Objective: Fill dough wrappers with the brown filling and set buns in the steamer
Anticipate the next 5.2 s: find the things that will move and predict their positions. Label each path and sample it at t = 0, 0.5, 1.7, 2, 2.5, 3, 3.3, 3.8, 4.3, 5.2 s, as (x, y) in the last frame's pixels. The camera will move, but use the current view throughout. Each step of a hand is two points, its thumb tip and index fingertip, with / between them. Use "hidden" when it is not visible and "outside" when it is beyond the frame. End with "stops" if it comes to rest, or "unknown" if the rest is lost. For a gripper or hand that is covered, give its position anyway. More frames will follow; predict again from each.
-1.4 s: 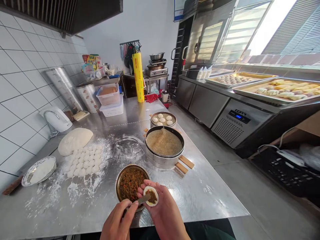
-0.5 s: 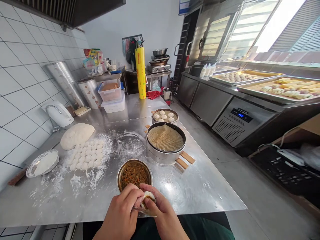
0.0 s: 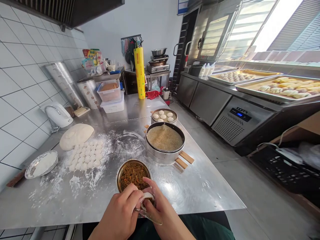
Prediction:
flat metal filling spatula: (149, 216) (142, 208) (151, 214) (149, 208) (154, 212) (152, 214) (156, 218) (157, 215) (160, 214) (161, 219)
white dough wrapper bun: (147, 201) (147, 199) (148, 196) (148, 196) (150, 192) (152, 195) (153, 194) (153, 192) (155, 192) (157, 194)
left hand: (137, 199)/(145, 202) (139, 197)/(145, 200) (134, 202)/(146, 200) (135, 198)/(144, 200) (132, 201)/(149, 188) (135, 199)/(148, 194) (134, 202)/(150, 195) (136, 199)/(150, 195) (137, 200)/(155, 192) (143, 199)/(152, 200)
right hand: (145, 199)/(143, 180) (143, 200)/(141, 178) (145, 194)/(140, 198) (144, 195)/(140, 194) (149, 188)/(142, 195) (149, 190)/(143, 195) (149, 190)/(144, 194) (152, 187)/(145, 190) (153, 188)/(146, 192) (158, 180)/(147, 186)

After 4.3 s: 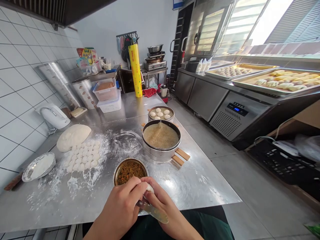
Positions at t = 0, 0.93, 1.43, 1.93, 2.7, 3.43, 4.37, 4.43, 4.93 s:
flat metal filling spatula: (154, 212) (155, 217) (158, 220) (159, 223) (155, 222) (165, 214) (153, 122) (149, 122) hidden
white dough wrapper bun: (149, 191) (150, 192) (152, 195) (151, 197) (152, 195) (156, 190) (149, 135) stops
left hand: (131, 199)/(149, 190) (137, 198)/(146, 199) (136, 199)/(152, 192) (137, 199)/(154, 192) (140, 198)/(150, 201) (148, 193)/(161, 192) (151, 128)/(152, 130) (149, 126)/(150, 127) (115, 162)/(120, 159)
right hand: (147, 186)/(139, 190) (152, 178)/(141, 185) unknown

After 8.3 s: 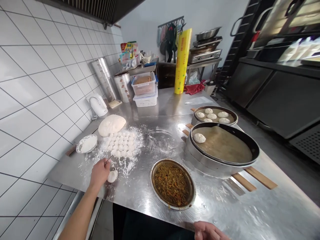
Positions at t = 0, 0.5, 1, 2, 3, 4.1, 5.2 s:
flat metal filling spatula: (107, 161) (124, 173) (169, 177) (179, 179) (175, 194) (182, 190) (190, 193)
white dough wrapper bun: (113, 176) (131, 183) (227, 238) (218, 222) (220, 225) (205, 199) (210, 200)
left hand: (111, 162)/(111, 164) (129, 182)/(128, 179) (162, 182)/(165, 178) (173, 181)/(177, 180) (158, 194)/(169, 194) (175, 192)/(180, 187) (175, 205)/(185, 194)

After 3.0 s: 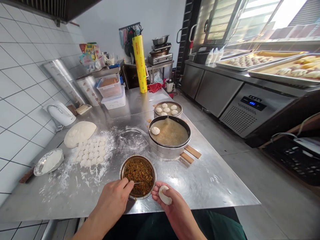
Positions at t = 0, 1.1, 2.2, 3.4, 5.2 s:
flat metal filling spatula: (137, 183) (138, 178) (143, 178) (145, 183) (142, 185)
white dough wrapper bun: (166, 195) (153, 179) (154, 179) (154, 182) (171, 187)
left hand: (122, 189)/(133, 185) (131, 182)/(137, 175) (132, 193)/(139, 181) (133, 197)/(140, 187) (135, 184)/(144, 185)
right hand: (164, 186)/(156, 182) (156, 167)/(153, 166) (159, 166)/(152, 165) (160, 168)/(152, 169) (173, 173)/(172, 175)

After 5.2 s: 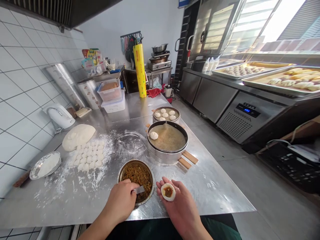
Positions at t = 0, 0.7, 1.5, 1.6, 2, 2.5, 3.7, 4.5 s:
flat metal filling spatula: (139, 190) (139, 192) (143, 180) (143, 182) (141, 185) (144, 183) (138, 197) (139, 195)
white dough wrapper bun: (168, 192) (160, 193) (155, 186) (154, 185) (152, 182) (152, 183) (168, 199) (155, 204)
left hand: (133, 189)/(142, 190) (134, 191)/(141, 194) (133, 196)/(141, 182) (133, 198)/(140, 184) (129, 199)/(139, 187) (129, 198)/(141, 186) (128, 196)/(137, 198) (130, 194)/(139, 197)
right hand: (170, 178)/(169, 180) (163, 180)/(157, 179) unknown

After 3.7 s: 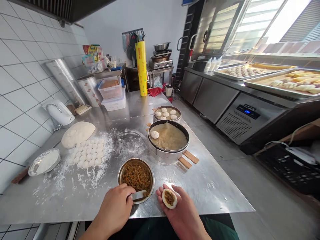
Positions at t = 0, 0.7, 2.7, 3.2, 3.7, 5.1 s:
flat metal filling spatula: (138, 195) (140, 194) hidden hidden (142, 203) (158, 220)
white dough wrapper bun: (170, 199) (156, 203) (162, 204) (162, 204) (153, 210) (154, 209)
right hand: (169, 184)/(168, 187) (156, 190)/(154, 192) (169, 191)/(159, 193) (169, 190)/(158, 190) (156, 200)/(147, 195) (152, 216)/(148, 185)

